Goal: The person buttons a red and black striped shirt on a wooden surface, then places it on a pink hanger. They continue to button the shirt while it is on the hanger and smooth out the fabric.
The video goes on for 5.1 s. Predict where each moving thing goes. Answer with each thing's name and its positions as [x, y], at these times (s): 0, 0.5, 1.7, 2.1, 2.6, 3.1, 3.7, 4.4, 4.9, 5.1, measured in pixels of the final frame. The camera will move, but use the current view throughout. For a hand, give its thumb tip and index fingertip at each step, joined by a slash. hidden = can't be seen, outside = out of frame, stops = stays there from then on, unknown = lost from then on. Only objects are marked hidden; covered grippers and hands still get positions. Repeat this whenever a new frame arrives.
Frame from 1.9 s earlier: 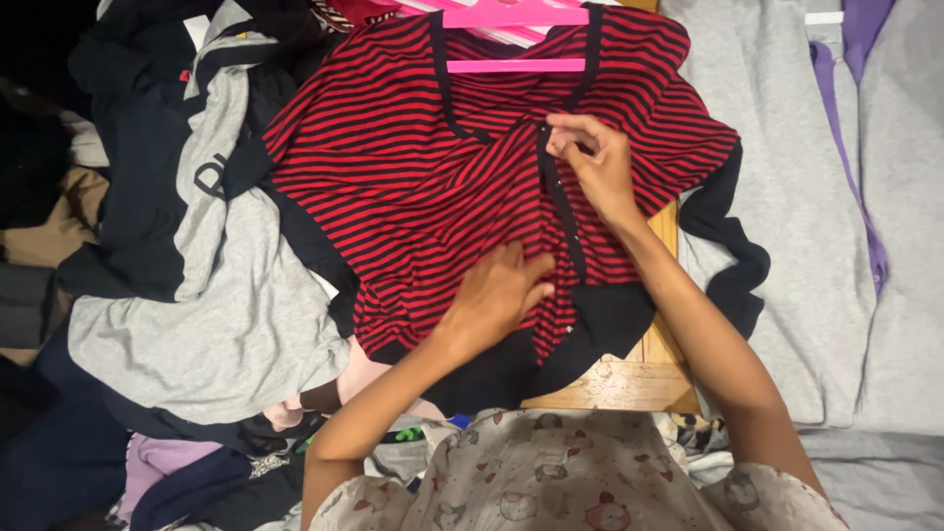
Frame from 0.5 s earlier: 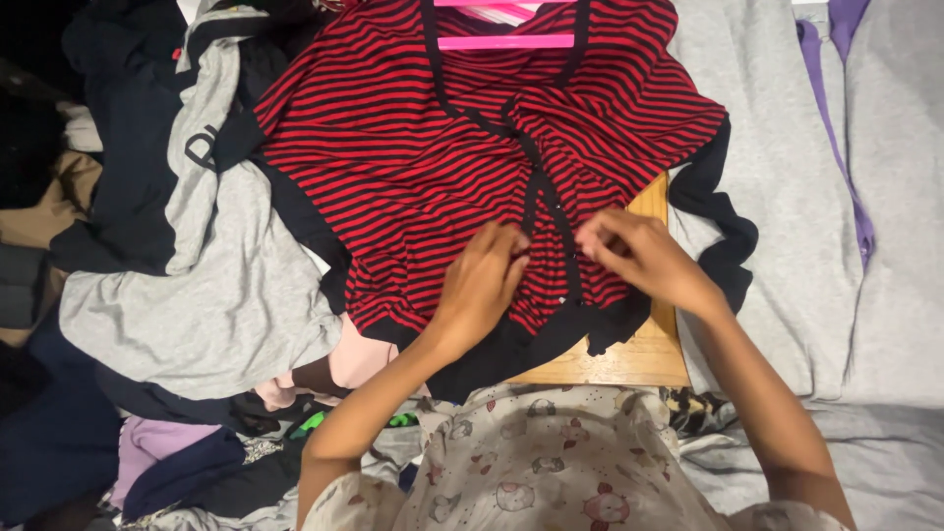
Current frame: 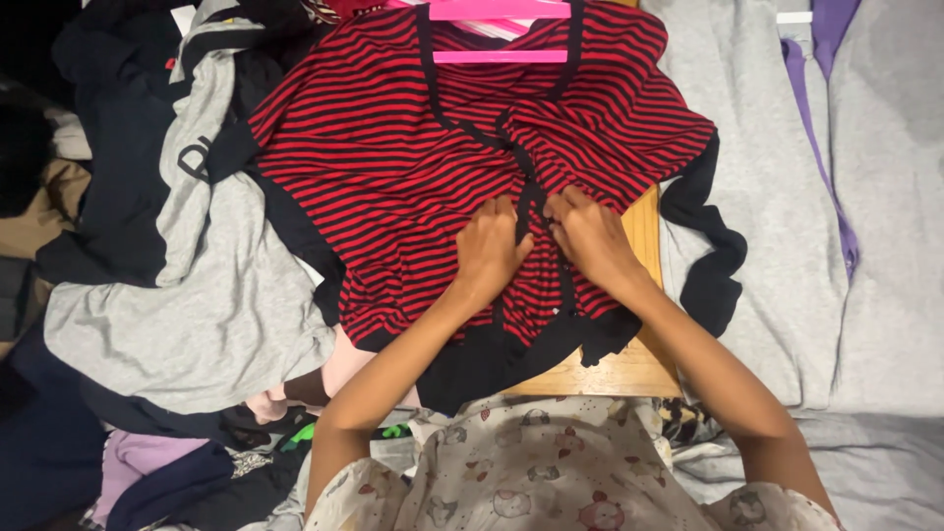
left hand: [529, 241]/[508, 217] [523, 208]/[518, 204] [533, 215]/[534, 206] [537, 218]/[533, 208] [538, 219]/[538, 207] [535, 214]/[539, 202] [529, 251]/[527, 231] [510, 224]/[498, 213] [512, 217]/[509, 212] [518, 220]/[517, 214]
right hand: [554, 229]/[551, 213] [545, 224]/[539, 213] [545, 213]/[545, 203] [547, 211]/[544, 203] [549, 210]/[544, 204] [549, 208]/[556, 185] [535, 176]/[532, 139] [541, 218]/[537, 209] [530, 216]/[527, 206] [528, 222]/[531, 211]

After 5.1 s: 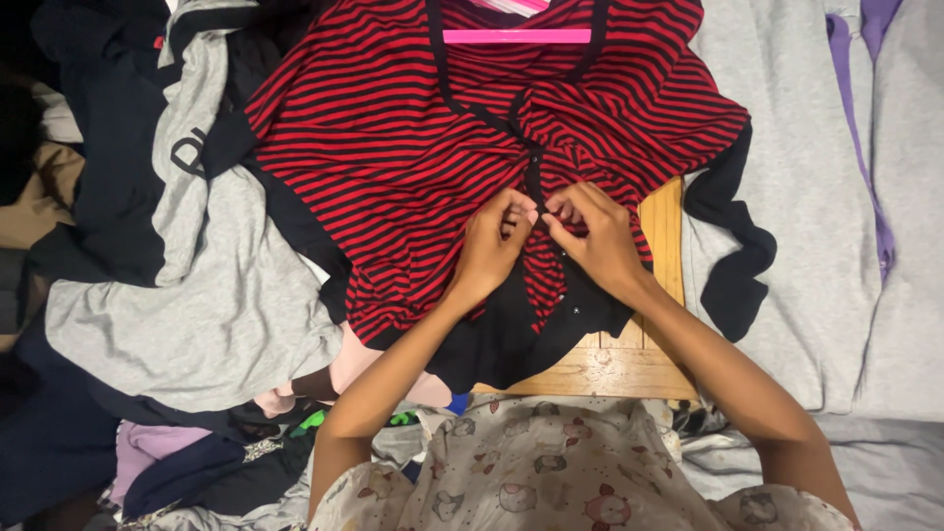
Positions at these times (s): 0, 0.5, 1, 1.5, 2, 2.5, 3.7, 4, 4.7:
left hand: [533, 215]/[532, 208] [541, 224]/[538, 213] [543, 225]/[538, 207] [543, 226]/[542, 212] [545, 225]/[544, 211] [541, 216]/[538, 198] [553, 253]/[529, 231] [544, 239]/[530, 229] [533, 224]/[539, 220]
right hand: [545, 218]/[549, 207] [545, 216]/[547, 212] [548, 215]/[547, 215] [547, 220]/[549, 213] [554, 212]/[552, 205] [560, 205]/[545, 195] [560, 228]/[559, 215] stops

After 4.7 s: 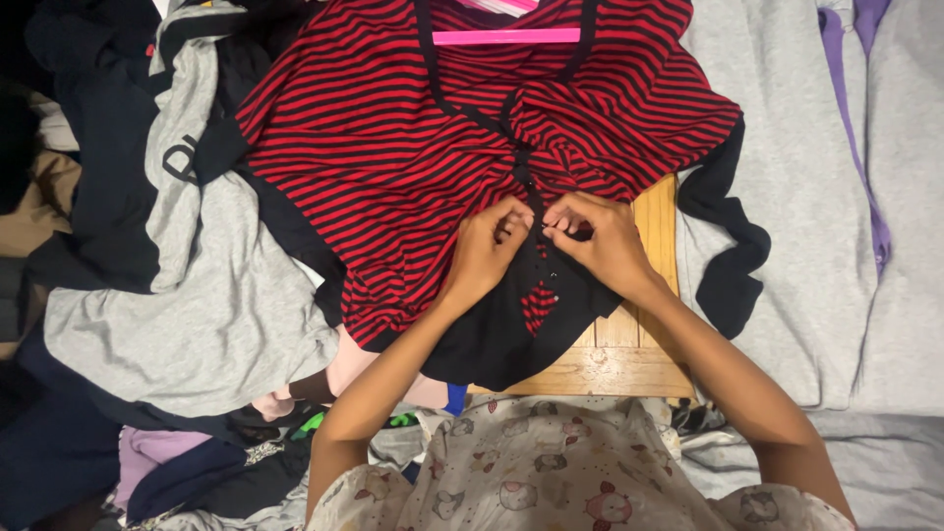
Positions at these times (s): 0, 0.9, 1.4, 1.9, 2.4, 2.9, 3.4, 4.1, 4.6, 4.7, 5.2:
left hand: [526, 224]/[532, 220] [541, 230]/[537, 216] [541, 232]/[537, 220] [543, 231]/[542, 217] [526, 218]/[514, 193] [523, 246]/[540, 231] [525, 250]/[528, 243] [536, 235]/[538, 232] [538, 236]/[538, 229] [534, 235]/[527, 225] [537, 233]/[542, 231]
right hand: [547, 233]/[546, 222] [550, 229]/[550, 219] [545, 229]/[544, 220] [550, 216]/[551, 208] [543, 241]/[522, 188] [558, 232]/[556, 222] [547, 260]/[544, 236] [544, 237]/[543, 230] [547, 235]/[545, 235] [546, 236]/[546, 235] [546, 236]/[549, 226]

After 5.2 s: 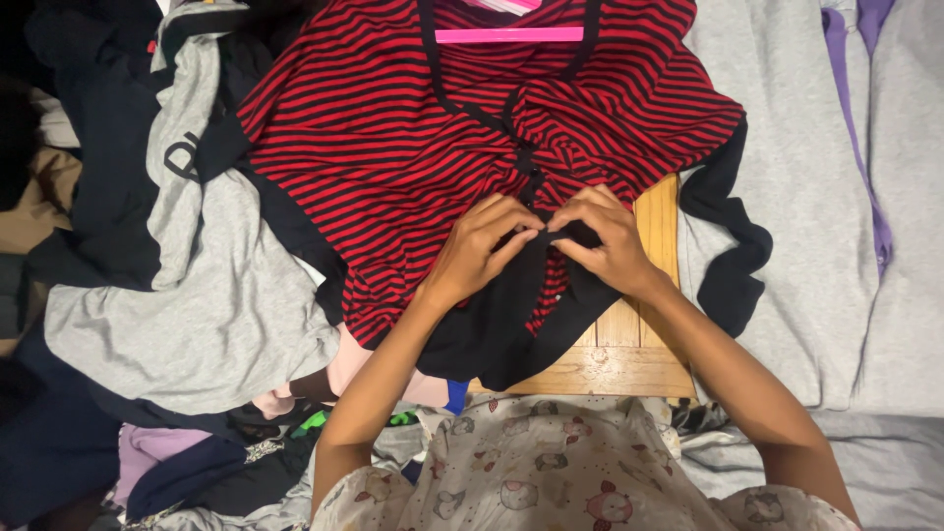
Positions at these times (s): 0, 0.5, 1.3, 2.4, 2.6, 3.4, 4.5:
red and black striped shirt: [484, 168] [485, 169] [492, 169] [486, 179] [493, 174] [512, 185] [569, 159]
left hand: [540, 232]/[544, 230] [539, 232]/[544, 231] [473, 245]/[471, 228] [409, 306]/[408, 298] [476, 320]/[485, 298] [446, 328]/[429, 317] [293, 189]/[243, 145]
right hand: [548, 235]/[551, 226] [547, 235]/[549, 229] [614, 239]/[621, 197] [563, 298]/[575, 231] [574, 305]/[576, 276] [775, 273]/[753, 261] [800, 233]/[762, 221]

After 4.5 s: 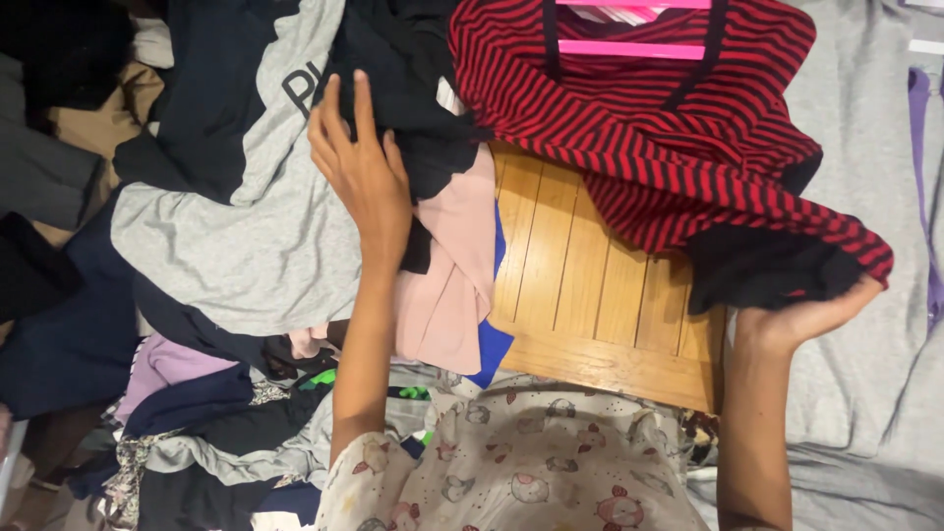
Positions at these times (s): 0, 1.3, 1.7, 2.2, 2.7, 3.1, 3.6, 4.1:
red and black striped shirt: [664, 150] [673, 151] [645, 164] [623, 210] [626, 228] [633, 253] [628, 278] [612, 240]
pink plastic hanger: [631, 32] [631, 33] [636, 35] [631, 81] [632, 81] [634, 122] [639, 149] [616, 145]
left hand: [387, 133]/[361, 77] [493, 219]/[479, 196] [579, 319]/[631, 252] [493, 268]/[487, 265] [447, 262]/[425, 260] [475, 284]/[473, 264] [447, 287]/[455, 264] [485, 147]/[508, 123]
right hand: [881, 258]/[843, 242] [742, 245]/[736, 258] [643, 319]/[654, 299] [672, 351]/[689, 287] [826, 347]/[796, 310] [860, 321]/[856, 287] [856, 366]/[837, 329] [741, 246]/[746, 211]

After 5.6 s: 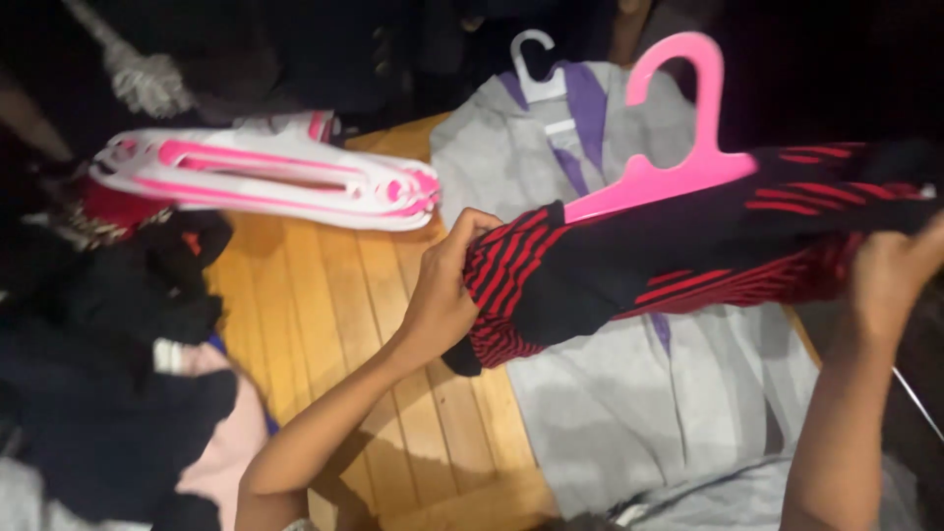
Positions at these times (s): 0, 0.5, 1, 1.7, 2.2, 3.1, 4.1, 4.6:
red and black striped shirt: [671, 258] [611, 194] [608, 168] [600, 162] [699, 152] [663, 292] [663, 304] [681, 324]
pink plastic hanger: [667, 177] [600, 100] [586, 76] [571, 74] [577, 110] stops
left hand: [499, 261]/[503, 244] [484, 183]/[509, 139] [500, 119]/[509, 90] [501, 116]/[488, 83] [606, 139]/[611, 131] [561, 465]/[645, 455] [704, 460]/[689, 456] [631, 484]/[638, 481]
right hand: [909, 196]/[893, 184] [773, 96]/[772, 77] [736, 77]/[731, 76] [710, 93]/[713, 56] [910, 98]/[883, 88] [893, 390]/[872, 349] [820, 392]/[815, 381] [785, 444]/[785, 427]

